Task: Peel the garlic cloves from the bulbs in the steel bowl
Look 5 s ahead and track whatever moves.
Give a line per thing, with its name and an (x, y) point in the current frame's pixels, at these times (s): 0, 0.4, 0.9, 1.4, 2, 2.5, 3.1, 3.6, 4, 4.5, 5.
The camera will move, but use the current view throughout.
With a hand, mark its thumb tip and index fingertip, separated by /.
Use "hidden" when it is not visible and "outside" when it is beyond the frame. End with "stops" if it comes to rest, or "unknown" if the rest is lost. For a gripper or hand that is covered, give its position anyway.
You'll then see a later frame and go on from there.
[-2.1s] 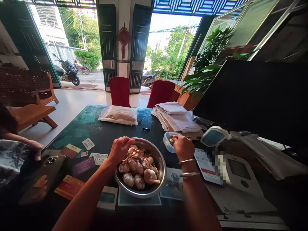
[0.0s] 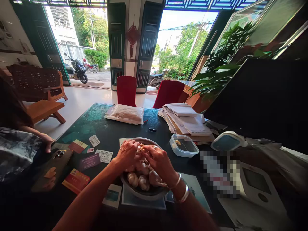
left hand: (142, 153)/(139, 149) (142, 153)/(140, 151) (145, 156)/(143, 150) (145, 158)/(147, 141) (145, 149)/(145, 151) (144, 150)/(145, 152) (145, 149)/(145, 145) (144, 151)/(146, 146) (143, 151)/(146, 147) (144, 151)/(148, 146) (143, 148)/(148, 143)
right hand: (145, 152)/(141, 148) (145, 151)/(143, 151) (151, 145)/(149, 150) (155, 142)/(150, 146) (148, 148)/(146, 149) (148, 149)/(145, 151) (147, 149)/(144, 149) (146, 149)/(143, 150) (147, 149)/(144, 151) (151, 147)/(149, 151) (154, 148)/(153, 152)

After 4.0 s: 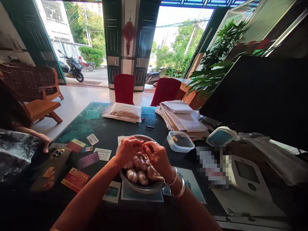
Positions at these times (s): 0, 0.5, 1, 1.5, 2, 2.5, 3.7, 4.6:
garlic clove with papery skin: (143, 146) (145, 145) (142, 144) (142, 144) (142, 147) (145, 146) (145, 143) (138, 140)
left hand: (142, 148)/(144, 144) (142, 147)/(146, 143) (141, 145)/(146, 140) (141, 148)/(146, 140) (142, 149)/(147, 144) (142, 148)/(145, 147) (143, 143)/(140, 141) (141, 143)/(140, 138)
right hand: (145, 146)/(142, 148) (148, 144)/(147, 147) (152, 144)/(151, 148) (146, 145)/(142, 145) (145, 147)/(141, 147) (145, 147)/(144, 148) (151, 144)/(150, 146) (152, 148)/(147, 150)

